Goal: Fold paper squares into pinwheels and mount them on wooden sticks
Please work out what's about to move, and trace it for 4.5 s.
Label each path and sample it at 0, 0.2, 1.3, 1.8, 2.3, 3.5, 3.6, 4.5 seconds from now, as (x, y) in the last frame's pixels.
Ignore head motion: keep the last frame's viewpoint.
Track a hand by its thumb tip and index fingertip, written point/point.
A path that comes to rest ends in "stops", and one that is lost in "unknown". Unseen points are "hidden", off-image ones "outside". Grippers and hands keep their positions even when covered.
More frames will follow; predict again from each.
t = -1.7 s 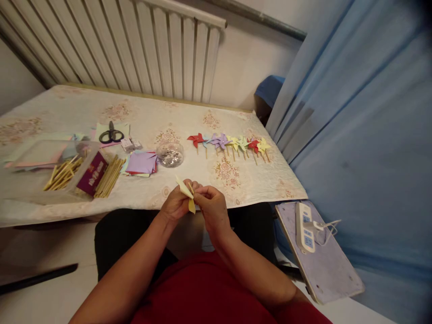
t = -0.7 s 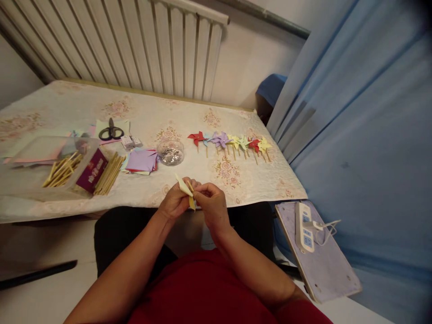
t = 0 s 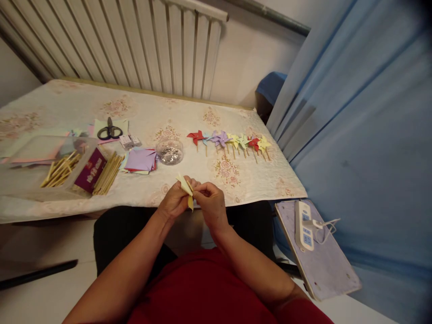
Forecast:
yellow paper pinwheel on a wooden stick: (188, 190) (188, 188) (190, 190) (185, 178) (187, 176) (191, 172) (191, 172) (194, 170)
left hand: (195, 190)/(185, 189) (195, 189)/(187, 188) (194, 187)/(186, 186) (187, 174)/(182, 176) (187, 171)/(184, 176) (190, 177)/(188, 179) (191, 177)/(189, 179) (194, 177)/(191, 178)
right hand: (193, 192)/(194, 193) (193, 192)/(194, 193) (193, 191)/(194, 192) (201, 198)/(201, 197) (203, 193)/(202, 196) (205, 189)/(204, 190) stops

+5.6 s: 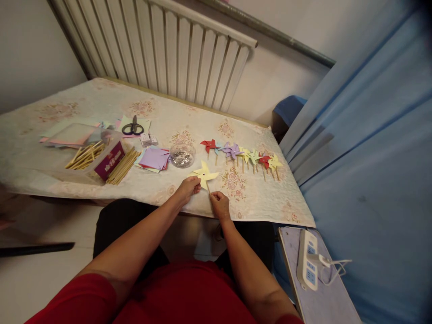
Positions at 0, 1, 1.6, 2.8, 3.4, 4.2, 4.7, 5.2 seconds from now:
yellow paper pinwheel on a wooden stick: (205, 176) (206, 174) (206, 174) (204, 174) (205, 171) (219, 150) (221, 146) (223, 144)
left hand: (204, 179)/(199, 182) (205, 180)/(203, 182) (208, 187)/(205, 187) (174, 179)/(172, 182) stops
right hand: (211, 195)/(209, 197) (211, 195)/(210, 196) (211, 195)/(209, 196) (211, 195)/(208, 196) (211, 194)/(209, 195) (221, 169)/(218, 169) (220, 164)/(218, 164) (222, 162)/(219, 161)

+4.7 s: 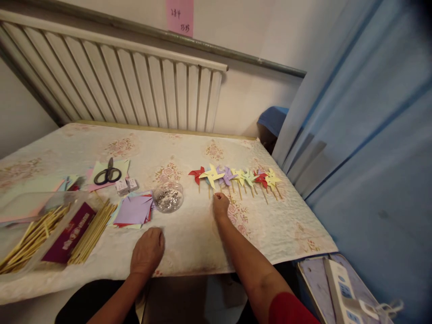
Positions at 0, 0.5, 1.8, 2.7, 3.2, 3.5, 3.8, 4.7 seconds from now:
right hand: (215, 196)/(213, 196) (217, 193)/(213, 192) (218, 192)/(215, 191) (218, 191)/(215, 191) (218, 192)/(215, 191) (218, 192)/(215, 191) (219, 192)/(218, 189) (209, 224)/(204, 223)

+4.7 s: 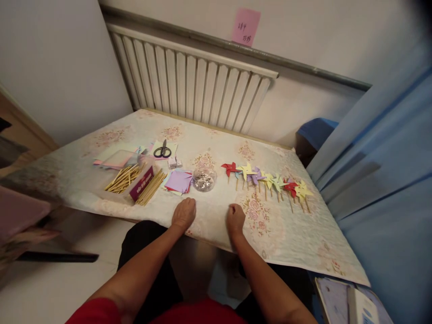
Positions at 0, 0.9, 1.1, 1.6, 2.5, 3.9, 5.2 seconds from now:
purple paper square: (179, 181) (179, 181) (179, 181) (179, 179) (180, 179) (171, 170) (218, 216)
left hand: (194, 204)/(194, 207) (186, 191)/(184, 185) (185, 191)/(184, 186) (183, 188)/(182, 187) (186, 191)/(183, 186) (164, 164)/(162, 167) (211, 221)/(215, 217)
right hand: (233, 208)/(229, 207) (226, 211)/(225, 212) (226, 211)/(225, 211) (226, 211)/(225, 211) (226, 211)/(225, 211) (226, 211)/(225, 211) (245, 220)/(241, 218)

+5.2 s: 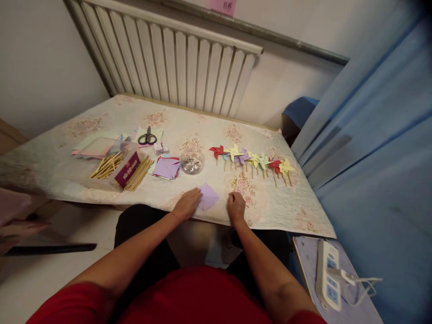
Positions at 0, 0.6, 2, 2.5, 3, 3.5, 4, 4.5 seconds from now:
left hand: (200, 200)/(203, 197) (202, 219)/(209, 206) (220, 185)/(218, 175) (211, 192)/(210, 180) (213, 199)/(216, 187) (218, 198)/(218, 186) stops

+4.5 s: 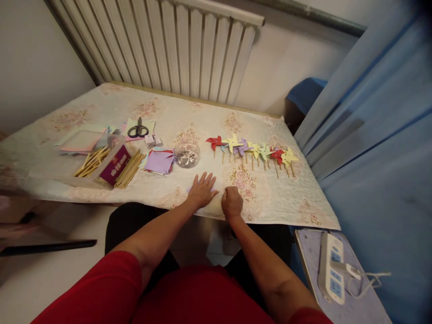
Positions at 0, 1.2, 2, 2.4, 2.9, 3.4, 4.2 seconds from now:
left hand: (217, 191)/(216, 178) (199, 207)/(200, 190) (192, 197)/(203, 190) (197, 193)/(205, 189) (193, 183)/(198, 179) (198, 195)/(205, 192) (195, 186)/(199, 188)

